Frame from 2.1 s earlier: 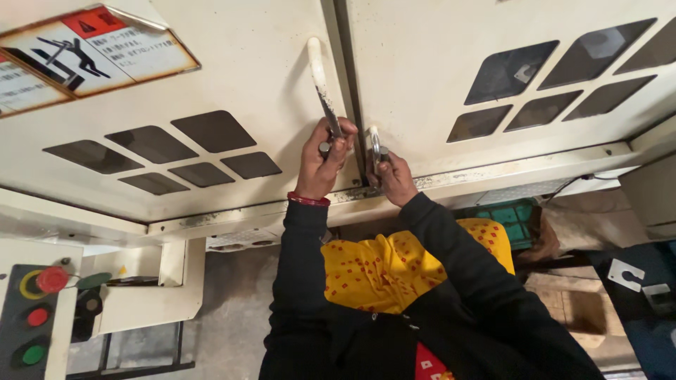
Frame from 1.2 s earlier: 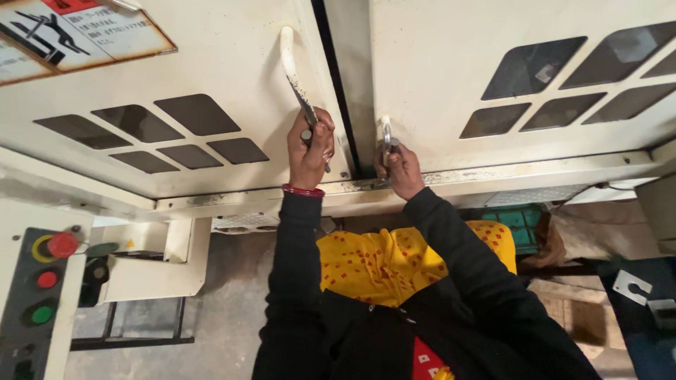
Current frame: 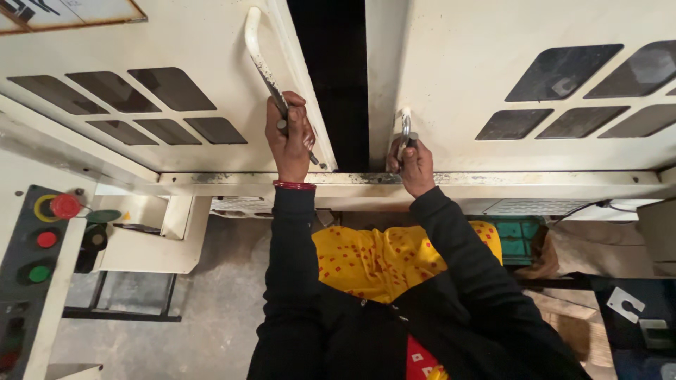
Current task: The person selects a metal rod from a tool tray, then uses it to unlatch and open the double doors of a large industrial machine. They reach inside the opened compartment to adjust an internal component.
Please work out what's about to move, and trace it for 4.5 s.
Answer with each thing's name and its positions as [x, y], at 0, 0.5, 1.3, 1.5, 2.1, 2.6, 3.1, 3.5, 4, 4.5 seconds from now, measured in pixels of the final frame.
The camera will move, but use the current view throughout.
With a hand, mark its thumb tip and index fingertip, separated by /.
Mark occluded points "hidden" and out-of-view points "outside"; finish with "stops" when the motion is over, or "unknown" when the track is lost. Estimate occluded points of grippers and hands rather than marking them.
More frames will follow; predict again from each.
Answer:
cream sliding door with long handle and warning label: [158, 76] [165, 74] [157, 75] [157, 76] [163, 88] [169, 86] [189, 82] [205, 85] [201, 86] [208, 89]
cream sliding door with six windows and shiny handle: [537, 84] [547, 83] [543, 85] [543, 83] [537, 86] [538, 90] [549, 91] [552, 92] [548, 95] [544, 99]

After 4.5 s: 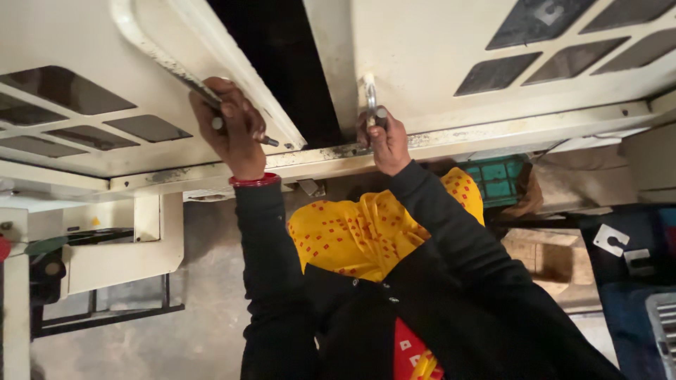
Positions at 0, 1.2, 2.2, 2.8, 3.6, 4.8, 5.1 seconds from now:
cream sliding door with long handle and warning label: [100, 82] [96, 81] [82, 84] [71, 85] [60, 83] stops
cream sliding door with six windows and shiny handle: [512, 42] [510, 38] [507, 38] [505, 37] [506, 32] stops

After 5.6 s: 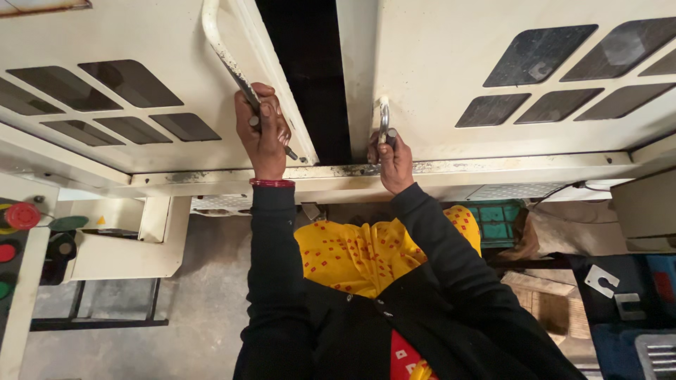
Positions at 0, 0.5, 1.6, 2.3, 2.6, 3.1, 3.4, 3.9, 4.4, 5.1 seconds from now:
cream sliding door with long handle and warning label: [139, 75] [140, 75] [142, 75] [132, 76] [131, 76] [131, 75] [129, 76] [129, 74] [74, 86] [53, 106]
cream sliding door with six windows and shiny handle: [514, 74] [515, 73] [515, 73] [514, 76] [515, 74] [515, 76] [516, 75] [523, 74] [524, 70] [567, 79]
short steel rod: [255, 122] [253, 122] [253, 122] [254, 122] [254, 121] [254, 120] [255, 117] [248, 114] [175, 119] [76, 133]
short steel rod: [391, 137] [391, 136] [391, 137] [392, 138] [393, 137] [393, 137] [393, 138] [398, 138] [402, 136] [472, 139]
left hand: [265, 103]/[267, 93] [263, 103]/[266, 94] [265, 103]/[268, 94] [265, 102]/[270, 94] [265, 101]/[271, 94] [264, 98]/[271, 97] [263, 95]/[272, 99] [259, 88]/[264, 91] [179, 95]/[190, 99] [75, 112]/[87, 113]
right hand: [383, 144]/[373, 140] [383, 142]/[373, 139] [383, 144]/[373, 139] [383, 145]/[374, 142] [384, 146]/[374, 142] [385, 146]/[375, 141] [386, 146]/[375, 141] [390, 145]/[379, 142] [393, 144]/[383, 141] [461, 142]/[453, 137]

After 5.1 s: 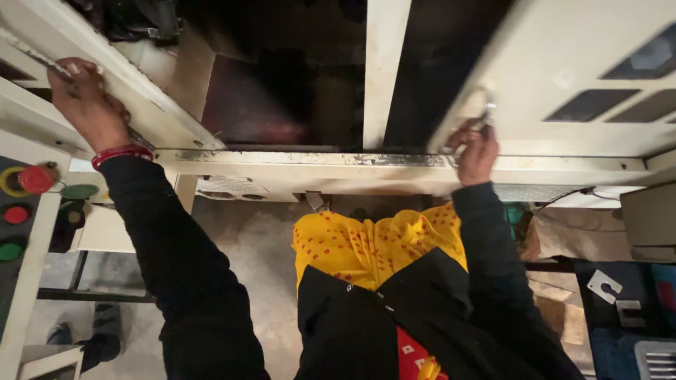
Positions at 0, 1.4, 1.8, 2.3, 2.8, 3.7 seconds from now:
cream sliding door with long handle and warning label: [48, 58] outside stops
short steel rod: [72, 89] [154, 39] [236, 130] [253, 130] [257, 130] [250, 124]
short steel rod: [487, 127] [334, 131] [310, 83] outside hidden hidden
left hand: [71, 66]/[84, 69] [205, 17]/[204, 19] [243, 129]/[245, 117] [252, 150]/[253, 123] [254, 150]/[256, 126] [257, 134]/[250, 114]
right hand: [476, 129]/[467, 124] [342, 136]/[330, 122] [300, 89]/[308, 73] outside outside outside

